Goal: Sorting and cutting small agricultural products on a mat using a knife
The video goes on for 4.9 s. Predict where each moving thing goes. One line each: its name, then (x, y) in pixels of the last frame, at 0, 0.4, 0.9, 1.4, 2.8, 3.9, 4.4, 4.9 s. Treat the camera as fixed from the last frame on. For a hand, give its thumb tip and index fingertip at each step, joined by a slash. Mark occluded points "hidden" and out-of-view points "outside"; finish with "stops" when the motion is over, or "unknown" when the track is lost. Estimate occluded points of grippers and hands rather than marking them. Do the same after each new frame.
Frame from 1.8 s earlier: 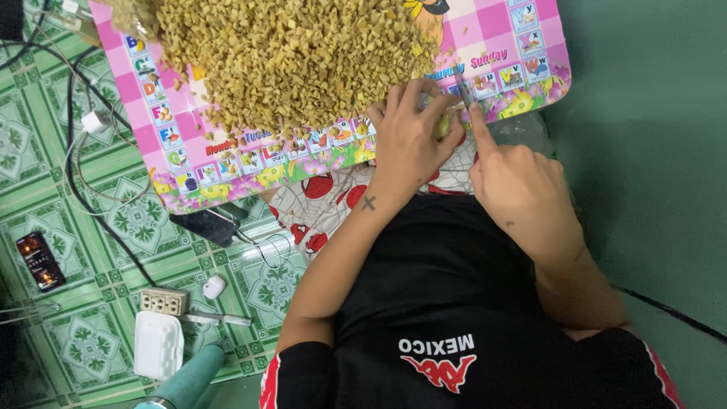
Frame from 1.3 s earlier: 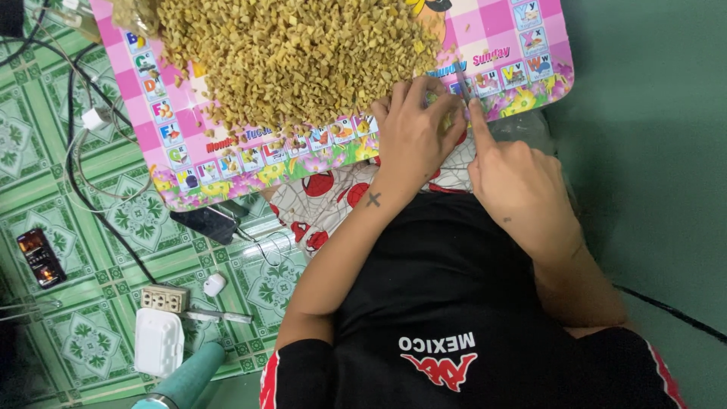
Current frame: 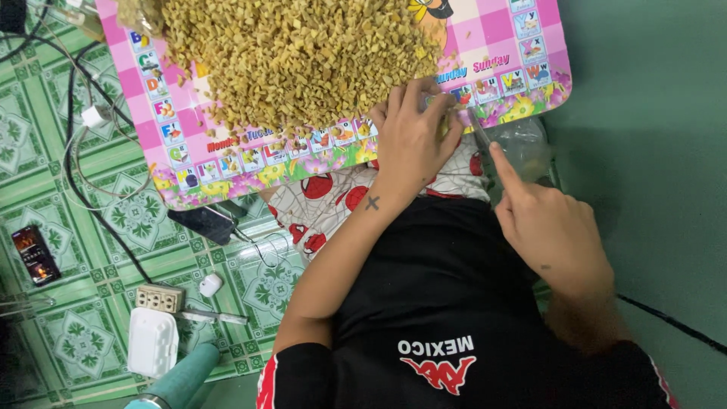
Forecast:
yellow-handled knife: (491, 153) (521, 153) (523, 150) (518, 152) (518, 57) (499, 42) (518, 82) (379, 68)
left hand: (454, 115)/(447, 101) (479, 93)/(474, 80) (475, 85)/(472, 90) (466, 73)/(467, 64) (275, 30)/outside (392, 49)/outside (209, 68)/(197, 42) (207, 77)/(201, 60)
right hand: (513, 204)/(502, 145) (541, 200)/(535, 145) (544, 199)/(537, 142) (540, 198)/(531, 141) (513, 79)/(511, 76) (496, 65)/(494, 55) (551, 99)/(536, 73) (408, 67)/(392, 51)

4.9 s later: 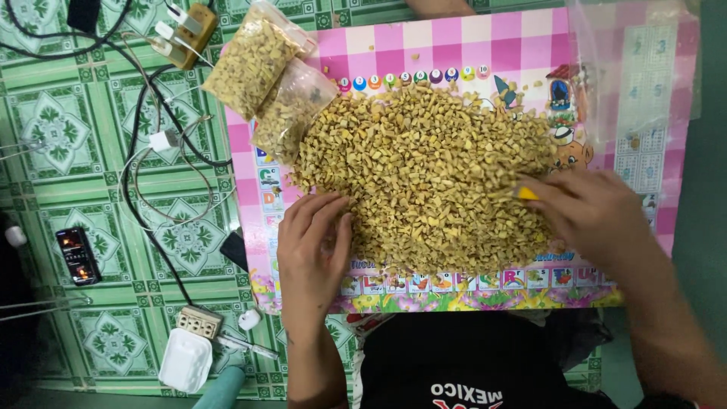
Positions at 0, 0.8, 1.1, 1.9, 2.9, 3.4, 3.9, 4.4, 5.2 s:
yellow-handled knife: (505, 192) (492, 200) (502, 188) (543, 194) (601, 274) (621, 314) (599, 312) (593, 310) (583, 327)
small yellowish dried piece: hidden hidden hidden hidden hidden (562, 313) (557, 287) hidden hidden
left hand: (350, 220)/(346, 200) (361, 222)/(360, 203) (364, 222)/(361, 204) (453, 210)/(457, 186) (461, 277)/(481, 263) (563, 322)/(562, 313) (554, 294)/(554, 277) (558, 286)/(557, 280) (562, 283)/(561, 277)
right hand: (541, 207)/(528, 184) (530, 213)/(520, 190) (534, 211)/(525, 180) (577, 218)/(575, 183) (624, 312)/(620, 283) (621, 357)/(635, 312) (605, 356)/(612, 307) (598, 355)/(609, 310) (584, 380)/(598, 329)

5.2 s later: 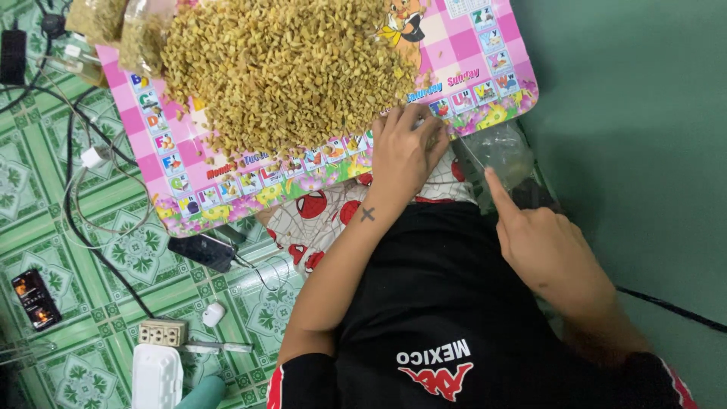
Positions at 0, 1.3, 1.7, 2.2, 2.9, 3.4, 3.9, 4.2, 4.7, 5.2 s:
yellow-handled knife: (483, 170) (462, 130) (472, 163) (471, 166) (468, 156) (467, 152) (463, 148) (463, 154) stops
right hand: (505, 223)/(497, 168) (474, 180)/(470, 125) (488, 208)/(483, 155) (484, 212)/(480, 158) (483, 204)/(478, 149) (479, 201)/(476, 147) (475, 198)/(473, 144) (476, 200)/(472, 148) (476, 204)/(472, 150) (478, 207)/(474, 154)

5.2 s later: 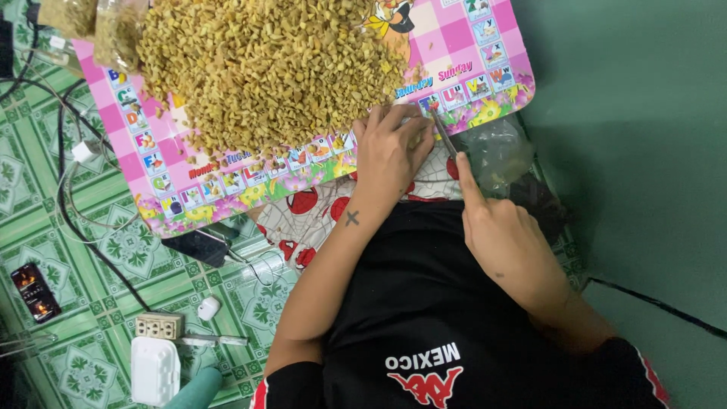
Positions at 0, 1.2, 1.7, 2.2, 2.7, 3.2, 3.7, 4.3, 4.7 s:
yellow-handled knife: (458, 160) (452, 147) (453, 150) (452, 148) (457, 159) (492, 126) (493, 127) (486, 130) (469, 140)
left hand: (430, 128)/(426, 123) (430, 131)/(426, 125) (430, 129)/(425, 124) (428, 126)/(424, 124) (428, 127)/(424, 123) (429, 128)/(428, 125) (432, 144)/(437, 131) (412, 191)/(416, 183) (404, 229)/(396, 217)
right hand: (470, 211)/(466, 156) (464, 199)/(460, 144) (467, 199)/(463, 145) (465, 196)/(460, 142) (473, 211)/(466, 154) (496, 163)/(500, 121) (488, 156)/(485, 173) (450, 184)/(472, 194) (422, 215)/(462, 221)

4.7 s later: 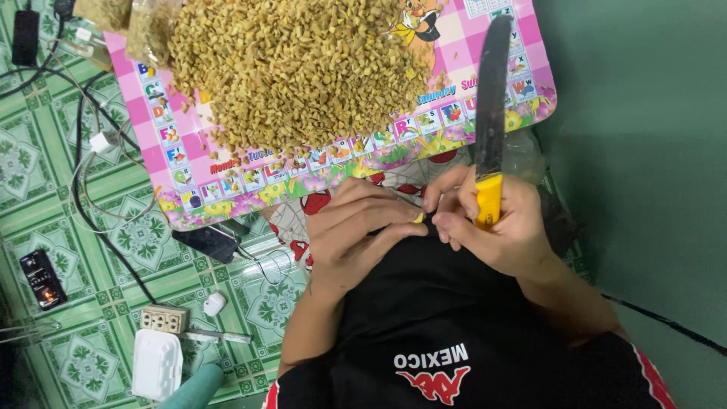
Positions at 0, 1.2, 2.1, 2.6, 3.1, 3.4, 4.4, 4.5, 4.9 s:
yellow-handled knife: (490, 142) (482, 141) (456, 139) (454, 137) (450, 136) (453, 138) (489, 143) (497, 147) (500, 148)
small yellowish dried piece: (419, 217) (420, 240) (414, 251) (416, 250) (417, 248) (417, 249) (412, 239) (411, 237) (410, 231)
left hand: (423, 225)/(417, 212) (415, 245)/(410, 237) (409, 255)/(402, 248) (410, 256)/(407, 246) (410, 253)/(409, 244) (413, 260)/(407, 241) (413, 249)/(403, 234) (411, 242)/(403, 234) (411, 239)/(402, 228)
right hand: (439, 213)/(479, 220) (426, 240)/(475, 231) (420, 247)/(463, 226) (423, 246)/(465, 224) (422, 242)/(462, 219) (423, 239)/(463, 218) (421, 235)/(467, 227) (419, 235)/(468, 232) (420, 228)/(465, 229)

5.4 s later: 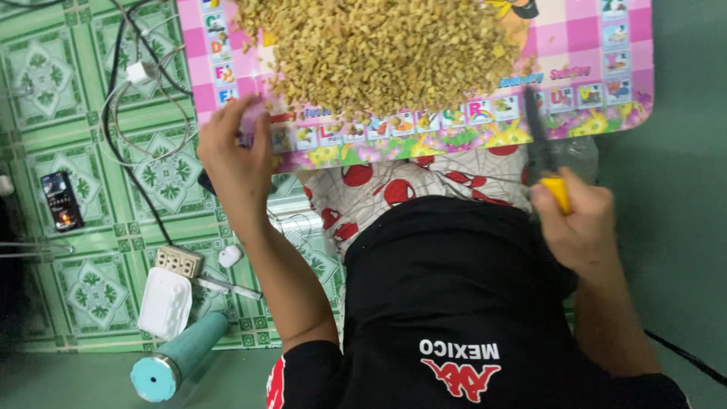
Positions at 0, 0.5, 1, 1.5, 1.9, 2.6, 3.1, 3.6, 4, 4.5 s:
yellow-handled knife: (545, 161) (563, 149) (570, 142) (589, 143) (592, 146) (589, 138) (564, 162) (549, 156) (541, 160) (539, 154)
left hand: (265, 118)/(256, 104) (277, 98)/(253, 77) (458, 0)/outside outside (305, 36)/(308, 28) (323, 44)/(320, 41) (508, 128)/(512, 119) (509, 128)/(515, 118) (509, 127)/(508, 122) (510, 128)/(505, 121)
right hand: (537, 191)/(543, 200) (549, 175)/(552, 181) (551, 170)/(550, 177) (568, 168)/(566, 179) (571, 174)/(567, 185) (587, 174)/(626, 115) (583, 209)/(579, 154) (565, 216)/(564, 152) (550, 225)/(554, 161) (549, 218)/(554, 153)

